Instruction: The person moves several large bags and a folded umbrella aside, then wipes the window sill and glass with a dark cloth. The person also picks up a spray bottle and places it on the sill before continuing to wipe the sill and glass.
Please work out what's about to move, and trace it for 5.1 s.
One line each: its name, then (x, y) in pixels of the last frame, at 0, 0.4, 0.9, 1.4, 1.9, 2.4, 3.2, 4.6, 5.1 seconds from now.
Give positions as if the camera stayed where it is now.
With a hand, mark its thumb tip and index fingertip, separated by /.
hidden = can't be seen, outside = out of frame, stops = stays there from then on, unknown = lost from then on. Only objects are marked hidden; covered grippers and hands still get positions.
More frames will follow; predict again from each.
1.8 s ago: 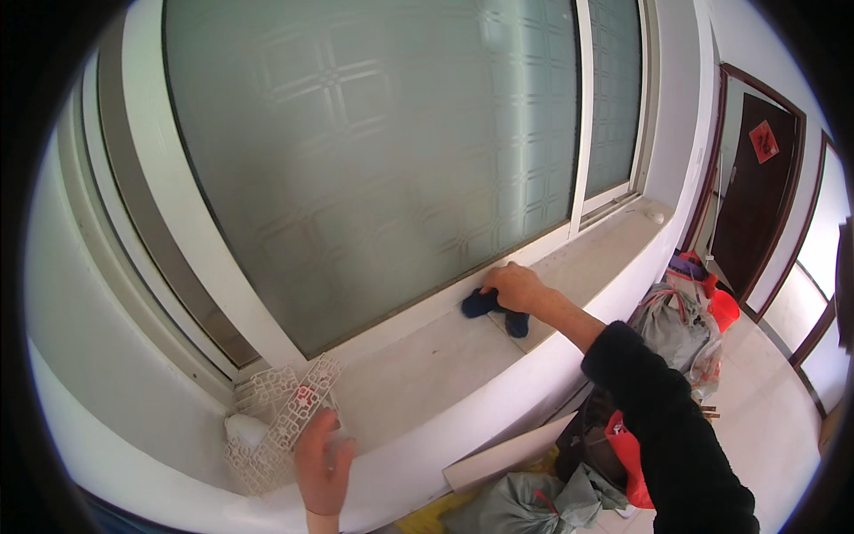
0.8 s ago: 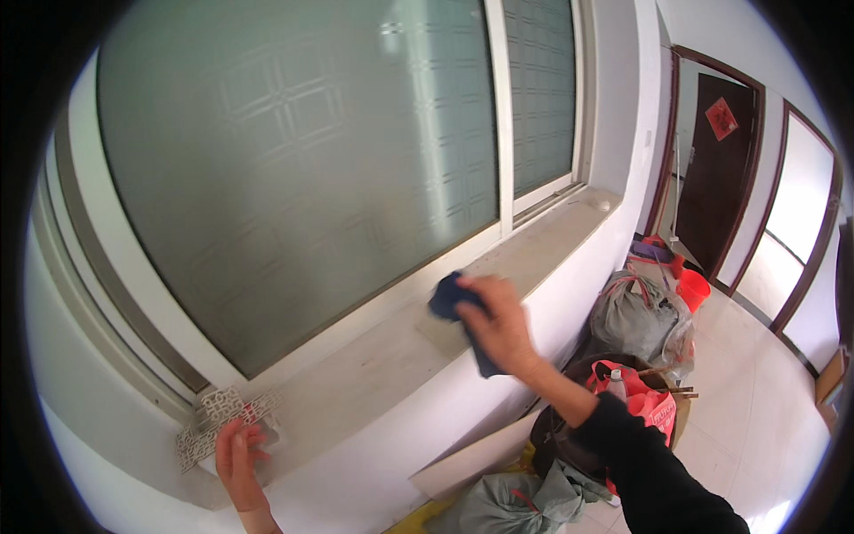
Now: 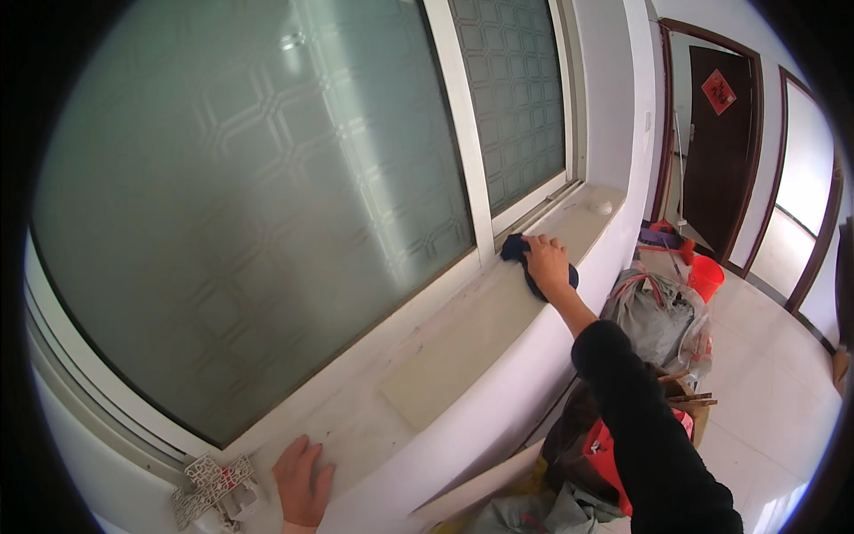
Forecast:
dark blue cloth: (531, 264) (535, 353) (452, 375) (481, 323) (493, 363) (506, 367) (482, 328) (561, 237) (561, 237)
round white plastic object: (602, 207) (602, 207) (602, 207) (602, 207) (602, 207) (602, 207) (602, 207) (589, 182) (468, 306)
left hand: (326, 473)/(315, 452) (327, 468)/(311, 444) (365, 449)/(351, 422) (372, 446)/(357, 417) (293, 424)/(285, 405) (301, 422)/(294, 407) (319, 435)/(309, 420) (321, 432)/(308, 426) (354, 410)/(340, 415)
right hand: (525, 256)/(524, 243) (553, 330)/(543, 332) (425, 386)/(425, 360) (484, 325)/(485, 305) (468, 329)/(470, 315) (470, 323)/(474, 306) (442, 346)/(439, 330) (601, 168)/(577, 178) (368, 385)/(342, 354)

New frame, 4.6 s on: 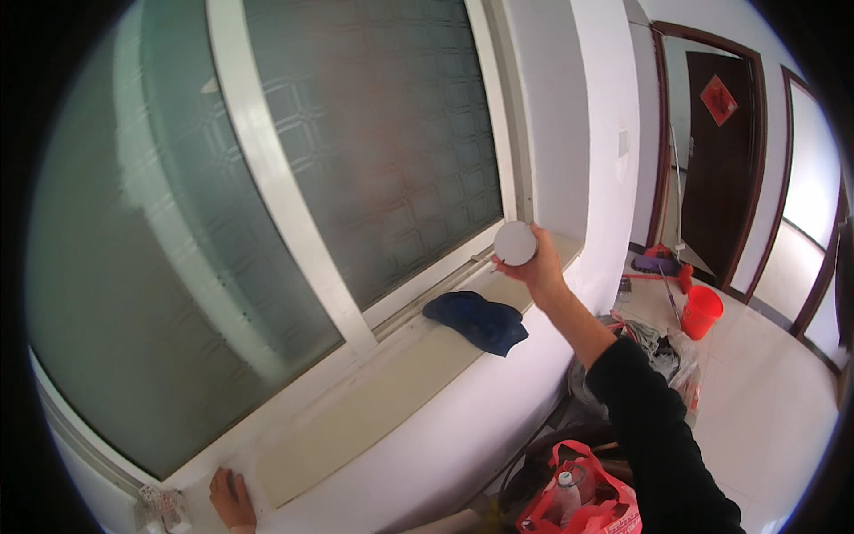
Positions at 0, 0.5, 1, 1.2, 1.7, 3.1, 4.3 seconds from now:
dark blue cloth: (476, 320) (476, 320) (476, 320) (476, 320) (460, 305) (564, 250) (561, 258)
round white plastic object: (515, 243) (313, 418) (189, 515) stops
left hand: (236, 481)/(227, 474) (255, 471)/(246, 471) (260, 467)/(251, 465) (259, 469)/(251, 464) (249, 474)/(242, 467) (227, 485)/(220, 477) (232, 490)/(225, 478)
right hand: (535, 223)/(507, 235) (217, 473)/(215, 439) (212, 519)/(198, 494) (284, 450)/(272, 430) (469, 310)/(471, 295) (540, 242)/(546, 225) (550, 250)/(559, 236)

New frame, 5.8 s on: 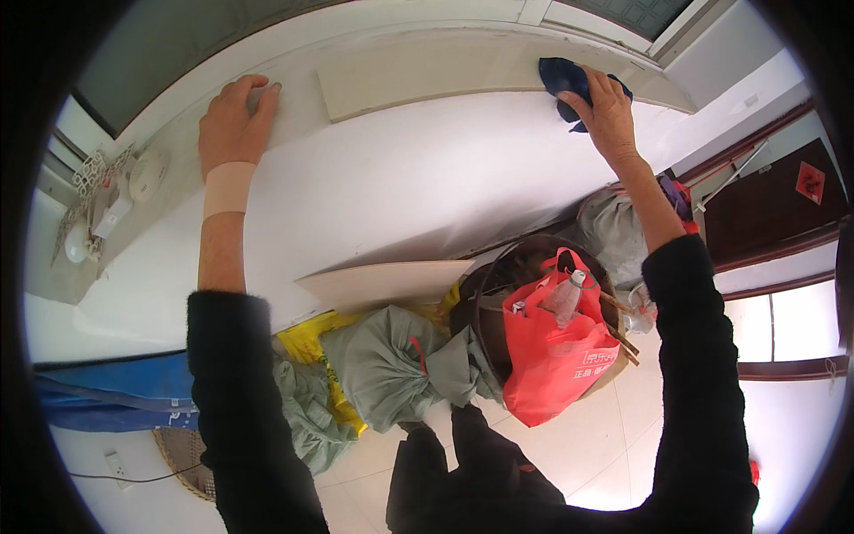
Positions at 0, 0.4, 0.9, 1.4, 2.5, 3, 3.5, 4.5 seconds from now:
dark blue cloth: (574, 88) (568, 87) (563, 85) (557, 165) (530, 140) (583, 206) (603, 32) (465, 20)
long beige tile slab: (494, 64) (494, 64) (494, 64) (503, 76) (499, 88) (518, 138) (551, 168) (573, 168)
left hand: (268, 89)/(260, 83) (239, 126)/(254, 117) (298, 131)/(303, 123) (301, 136)/(300, 129) (292, 157)/(311, 154) (410, 266)/(399, 233) (496, 312)/(480, 275) (525, 319)/(517, 292)
right hand: (560, 93)/(579, 64) (552, 92)/(571, 64) (544, 98)/(559, 69) (587, 131)/(569, 131) (546, 100)/(536, 109) (608, 172)/(595, 168) (621, 14)/(577, 10) outside

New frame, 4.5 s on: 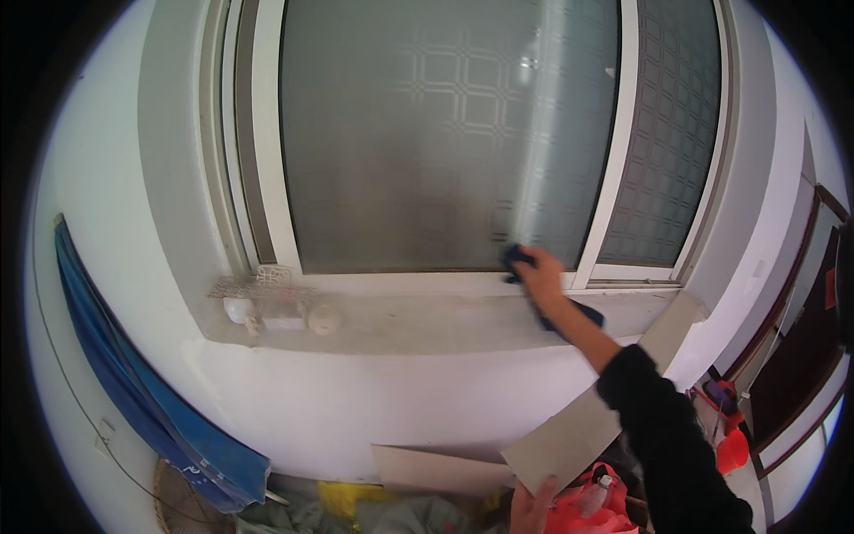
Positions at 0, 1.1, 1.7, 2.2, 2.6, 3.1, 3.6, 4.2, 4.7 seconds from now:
dark blue cloth: (540, 291) (628, 304) (480, 310) (592, 309) (515, 333) (691, 357) (652, 385) (570, 373) (572, 377)
long beige tile slab: (611, 394) (612, 399) (633, 376) (612, 395) (610, 397) (610, 383) (593, 383) (544, 336) (532, 333)
left hand: (550, 482)/(549, 468) (514, 509)/(505, 494) (523, 497)/(519, 480) (523, 497)/(518, 478) (522, 499)/(511, 478) (518, 485)/(500, 468) (507, 452)/(507, 435) (407, 368)/(419, 371) (438, 346)/(429, 327)
right hand: (517, 266)/(521, 252) (633, 304)/(635, 305) (494, 321)/(496, 315) (603, 318)/(603, 317) (551, 336)/(545, 327) (729, 356)/(722, 351) (653, 352)/(638, 362) (595, 337)/(586, 341) (579, 336)/(571, 344)

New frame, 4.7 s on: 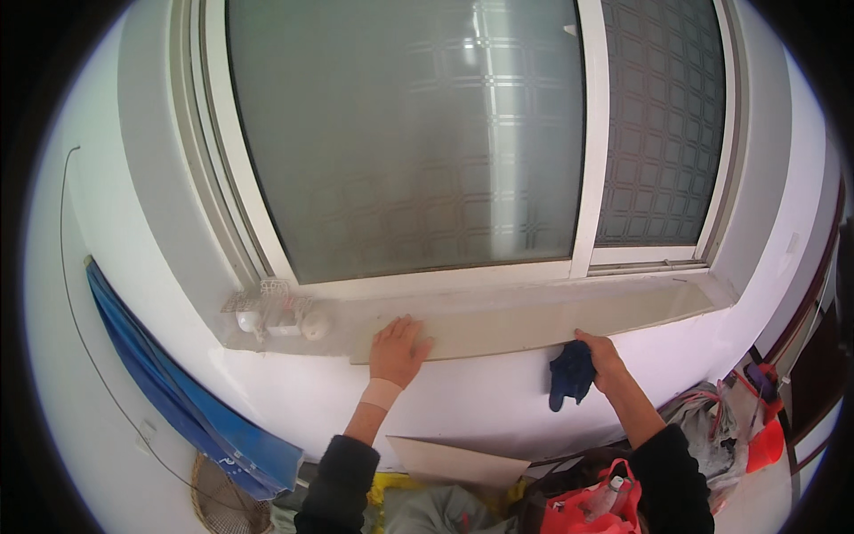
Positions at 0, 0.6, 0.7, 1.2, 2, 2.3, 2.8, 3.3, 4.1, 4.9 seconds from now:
dark blue cloth: (571, 372) (618, 362) (619, 362) (601, 366) (606, 410) (678, 433) (692, 335) (677, 354) (682, 387) (610, 299)
long beige tile slab: (534, 324) (579, 307) (582, 308) (569, 303) (527, 312) (560, 310) (579, 305) (582, 310) (575, 341) (544, 362)
left hand: (427, 342)/(419, 325) (429, 329)/(422, 310) (438, 329)/(430, 309) (434, 330)/(431, 313) (412, 319)/(412, 308) (429, 311)/(424, 298) (432, 310)/(428, 301) (420, 316)/(420, 306) (412, 317)/(411, 307) (416, 321)/(408, 308)
right hand: (578, 328)/(572, 337) (622, 324)/(614, 351) (622, 323)/(613, 347) (616, 322)/(612, 341) (634, 388)/(630, 398) (685, 401)/(677, 413) (682, 298)/(690, 284) (684, 316)/(689, 317) (698, 350)/(695, 358) (612, 308)/(613, 299)

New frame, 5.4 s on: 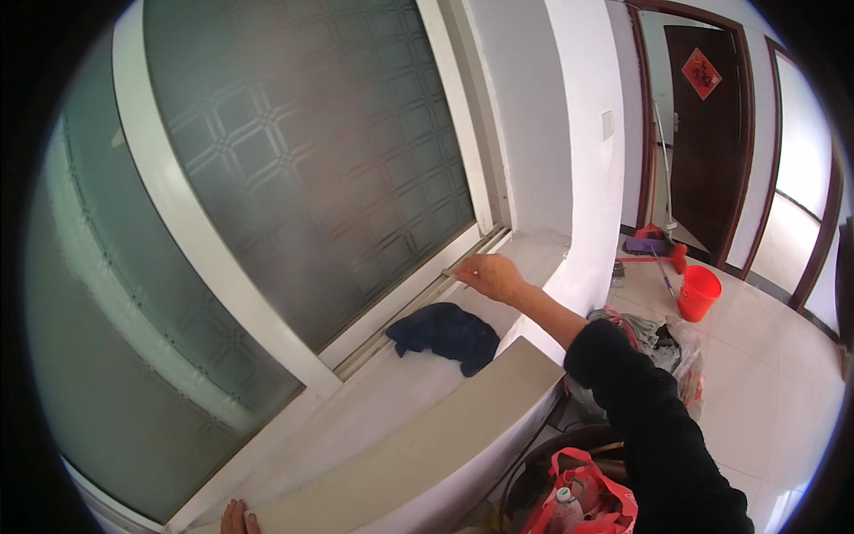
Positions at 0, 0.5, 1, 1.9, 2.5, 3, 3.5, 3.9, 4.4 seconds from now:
dark blue cloth: (447, 334) (447, 334) (440, 328) (524, 247) (541, 280) (515, 299) (523, 278) (530, 285) (463, 313)
long beige tile slab: (407, 461) (397, 465) (397, 462) (418, 458) (408, 452) (417, 447) (426, 450) (420, 449) (404, 451)
right hand: (457, 292)/(458, 285) (471, 284)/(458, 277) (423, 361)/(413, 348) (527, 244)/(518, 237) (531, 306)/(529, 289) (499, 273)/(493, 271) (515, 237)/(518, 238) (540, 245)/(540, 247) (455, 333)/(441, 315)

